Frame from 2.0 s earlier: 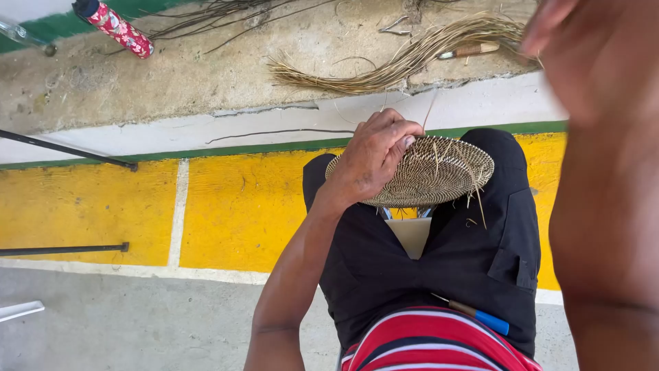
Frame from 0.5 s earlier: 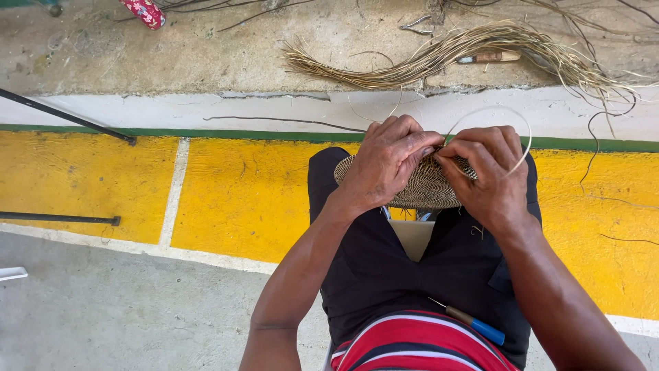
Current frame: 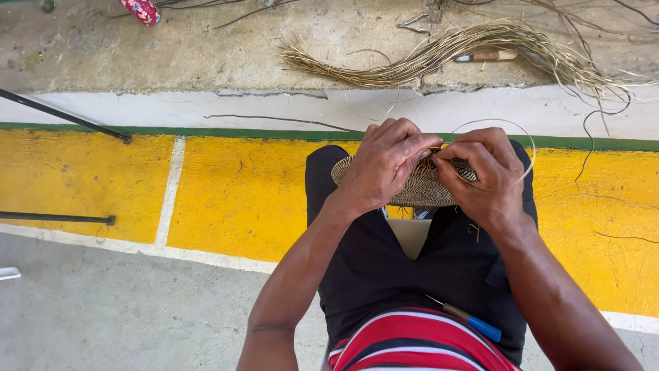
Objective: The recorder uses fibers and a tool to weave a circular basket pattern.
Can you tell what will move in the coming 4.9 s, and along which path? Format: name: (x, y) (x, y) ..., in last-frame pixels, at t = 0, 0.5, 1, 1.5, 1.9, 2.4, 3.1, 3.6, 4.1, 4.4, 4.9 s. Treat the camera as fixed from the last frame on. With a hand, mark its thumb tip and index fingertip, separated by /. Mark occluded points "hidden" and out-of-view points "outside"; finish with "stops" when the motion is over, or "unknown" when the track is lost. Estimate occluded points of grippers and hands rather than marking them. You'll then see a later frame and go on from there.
round woven basket: (412, 178) (416, 178) (422, 181) (428, 177) (421, 174) (414, 188) (406, 202) (415, 208) (411, 199) stops
thin pale weaving fiber strand: (509, 122) (497, 174) (435, 132) (429, 138) (414, 106) (434, 112) (425, 113) (454, 121) (457, 132) (457, 132) (454, 118)
left hand: (425, 156)/(440, 138) (426, 163)/(439, 144) (423, 170)/(438, 151) (428, 174)/(441, 161) (424, 169)/(437, 157) (394, 162)/(387, 157) (406, 223)/(391, 219) (397, 218)/(383, 200) (420, 193)/(422, 179) (423, 206)/(423, 191) (415, 223)/(412, 214)
right hand: (440, 158)/(448, 152) (457, 168)/(452, 155) (454, 104)/(449, 106) (430, 91)/(451, 115) (406, 17)/(410, 32) (451, 144)/(448, 144) (428, 208)/(441, 201) (454, 219)/(457, 207) (460, 196)/(469, 187) (451, 193)/(463, 189) (444, 191)/(457, 186)

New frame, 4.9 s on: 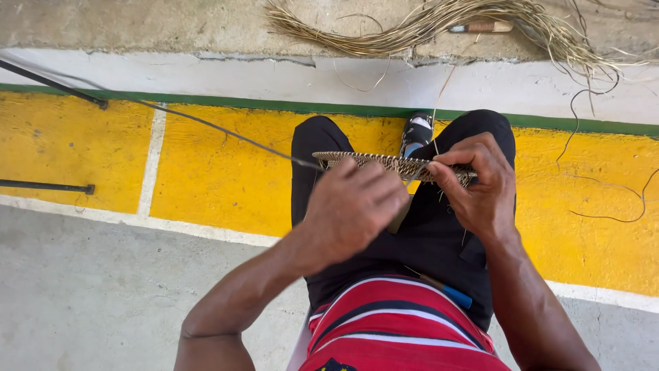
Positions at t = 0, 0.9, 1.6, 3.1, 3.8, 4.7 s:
round woven basket: (395, 168) (387, 182) (391, 184) (385, 150) (390, 152) (388, 146)
thin pale weaving fiber strand: (445, 88) (416, 133) (437, 137) (425, 84) (432, 114) (424, 83)
left hand: (398, 198)/(396, 189) (401, 195)/(376, 181) (397, 211)/(383, 190) (419, 125)/(395, 122) (422, 121)/(397, 122) (414, 107)/(408, 104)
right hand: (430, 166)/(444, 161) (429, 193)/(427, 181) (440, 214)/(451, 194) (436, 124)/(446, 121) (443, 135)/(439, 123) (447, 96)/(437, 95)

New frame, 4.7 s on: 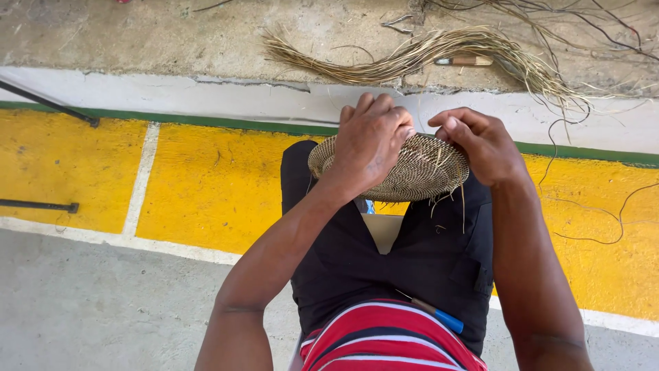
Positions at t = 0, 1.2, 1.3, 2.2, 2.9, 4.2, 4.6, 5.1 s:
thin pale weaving fiber strand: (422, 111) (477, 114) (478, 113) (490, 99) (487, 111) (464, 137) (441, 107) (461, 106)
left hand: (414, 132)/(408, 129) (416, 134)/(429, 135) (415, 133)/(429, 134) (417, 137)/(432, 132) (415, 140)/(431, 132) (423, 143)/(425, 135) (419, 140)/(421, 134) (418, 135)/(430, 130)
right hand: (443, 124)/(434, 123) (645, 70)/(624, 87) unknown

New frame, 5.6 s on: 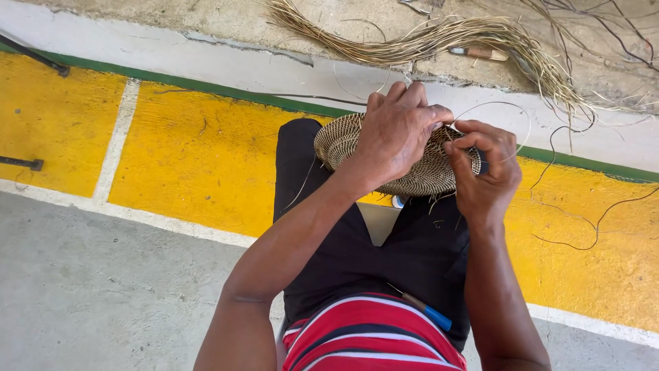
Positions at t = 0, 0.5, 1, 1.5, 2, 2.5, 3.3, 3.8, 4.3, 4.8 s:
round woven basket: (397, 154) (397, 155) (398, 156) (397, 155) (406, 159) (406, 159) (412, 164) (411, 154) (404, 156) (401, 156)
thin pale weaving fiber strand: (505, 103) (509, 104) (513, 105) (512, 109) (500, 164) (459, 107) (434, 99) (479, 94) (503, 100) (496, 107)
left hand: (433, 128)/(449, 117) (434, 130)/(449, 121) (435, 134)/(451, 123) (434, 136)/(449, 124) (431, 138)/(456, 132) (435, 136)/(455, 133) (437, 133)/(452, 133) (430, 127)/(448, 124) stops
right hand: (447, 144)/(460, 145) (449, 143)/(462, 144) (442, 140)/(456, 141) (439, 139)/(455, 140) (466, 140)/(463, 131) (488, 57)/(480, 57) (467, 3)/(468, 21) (510, 111)/(530, 106) (450, 140)/(464, 142) (436, 135)/(450, 134)

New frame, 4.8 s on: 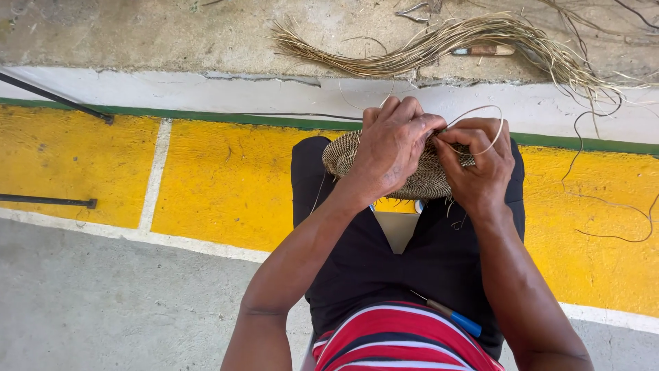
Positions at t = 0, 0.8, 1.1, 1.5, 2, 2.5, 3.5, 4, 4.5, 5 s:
thin pale weaving fiber strand: (492, 106) (469, 175) (456, 109) (446, 122) (445, 82) (460, 90) (476, 109) (477, 108) (475, 116) (475, 117)
left hand: (429, 137)/(444, 125) (431, 149)/(450, 136) (433, 146)/(449, 141) (437, 146)/(453, 137) (423, 137)/(439, 124) (419, 138)/(437, 122) (422, 143)/(436, 125) (423, 144)/(436, 127) stops
right hand: (437, 140)/(449, 138) (444, 137)/(432, 133) (472, 66)/(472, 78) (452, 93)/(462, 112) outside/(480, 19) (456, 143)/(476, 125) (435, 146)/(442, 141) (438, 147)/(444, 141) (434, 149)/(441, 142) (432, 151)/(440, 144)

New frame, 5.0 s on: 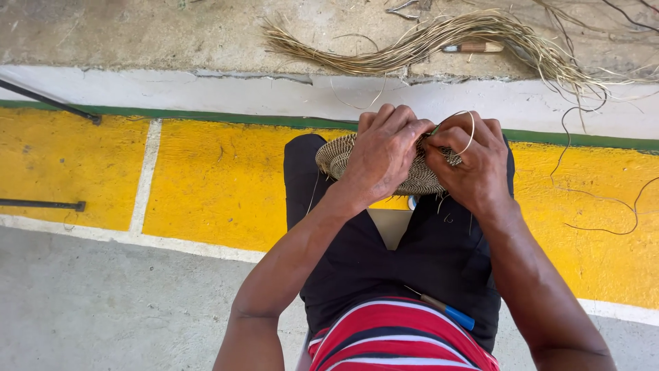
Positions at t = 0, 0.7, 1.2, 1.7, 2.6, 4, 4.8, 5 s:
round woven basket: (397, 164) (404, 168) (407, 176) (410, 175) (412, 167) (403, 167) (399, 167) (399, 170)
thin pale weaving fiber strand: (470, 113) (454, 144) (449, 194) (455, 152) (432, 114) (434, 103) (448, 115) (454, 118)
left hand: (415, 146)/(429, 123) (425, 163)/(418, 157) (424, 168)/(420, 156) (426, 162)/(422, 151) (428, 150)/(426, 140) (410, 142)/(425, 125) (413, 146)/(426, 127) (412, 147)/(425, 128)
right hand: (427, 148)/(434, 141) (438, 159)/(448, 156) (437, 160)/(421, 150) (450, 116)/(440, 116) (450, 105)/(435, 96) (444, 151)/(463, 129) (428, 150)/(433, 142) (429, 147)/(431, 143)

